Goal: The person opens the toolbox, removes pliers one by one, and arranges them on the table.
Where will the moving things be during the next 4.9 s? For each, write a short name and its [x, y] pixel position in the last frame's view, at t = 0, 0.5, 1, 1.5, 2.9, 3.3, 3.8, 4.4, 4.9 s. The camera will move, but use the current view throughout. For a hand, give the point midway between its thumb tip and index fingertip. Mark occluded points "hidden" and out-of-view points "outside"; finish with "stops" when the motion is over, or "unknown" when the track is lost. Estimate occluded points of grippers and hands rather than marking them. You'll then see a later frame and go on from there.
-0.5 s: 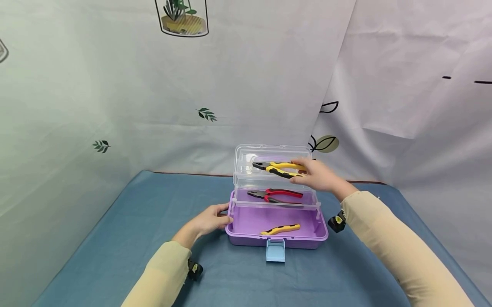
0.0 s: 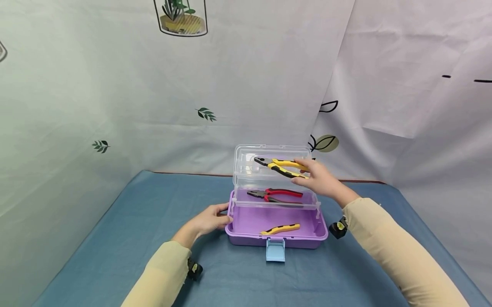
yellow and black pliers: [281, 166] [286, 165] [293, 164] [301, 165] [323, 172] [327, 174] [335, 180] [341, 187] [345, 193]
right hand: [291, 170] [298, 169] [304, 169] [312, 172] [334, 181] [338, 184] [345, 189] [353, 196] [355, 204]

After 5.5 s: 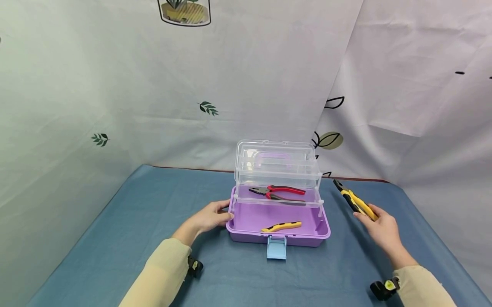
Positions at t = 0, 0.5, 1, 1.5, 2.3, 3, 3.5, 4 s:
yellow and black pliers: [352, 199] [354, 205] [351, 207] [346, 209] [343, 211] [344, 213] [350, 222] [350, 222]
right hand: [363, 210] [363, 213] [359, 216] [353, 224] [348, 230] [348, 229] [342, 213] [334, 206]

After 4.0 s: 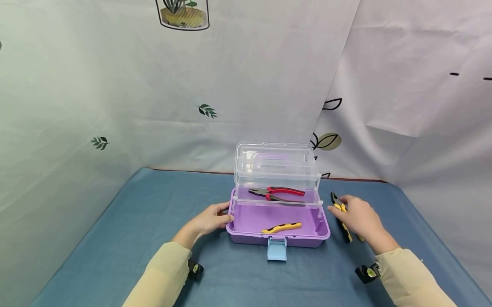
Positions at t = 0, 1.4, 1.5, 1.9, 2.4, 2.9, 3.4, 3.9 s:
right hand: [333, 207] [316, 197] [314, 194] [307, 193] [296, 193] [290, 194] [288, 192] [286, 191]

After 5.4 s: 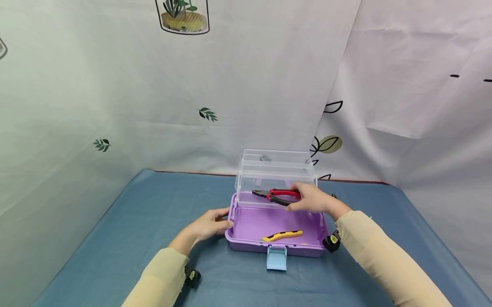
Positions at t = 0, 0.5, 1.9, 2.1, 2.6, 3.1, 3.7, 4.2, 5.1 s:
red and black pliers: [278, 196] [278, 196] [304, 191] [308, 191] [321, 191] [331, 196] [343, 200] [351, 201] [362, 205]
right hand: [285, 203] [285, 201] [310, 198] [315, 199] [329, 201] [338, 204] [349, 208] [356, 210] [368, 215]

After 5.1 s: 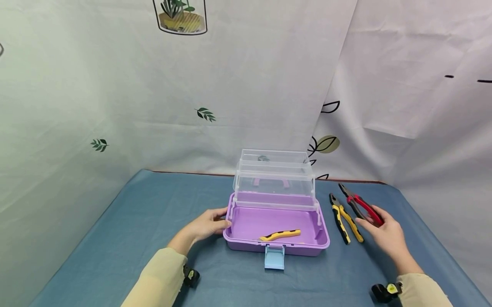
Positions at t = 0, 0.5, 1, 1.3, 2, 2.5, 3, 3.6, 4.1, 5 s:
red and black pliers: [359, 205] [358, 206] [358, 208] [358, 209] [352, 206] [352, 207] [351, 209] [347, 206] stops
right hand: [365, 215] [368, 217] [369, 219] [368, 219] [366, 220] [366, 221] [365, 221] [359, 217] [346, 212] [326, 208]

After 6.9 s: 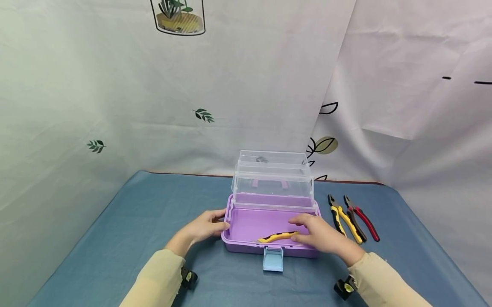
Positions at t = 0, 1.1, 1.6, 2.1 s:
right hand: [288, 232] [284, 243] [282, 240] [281, 239]

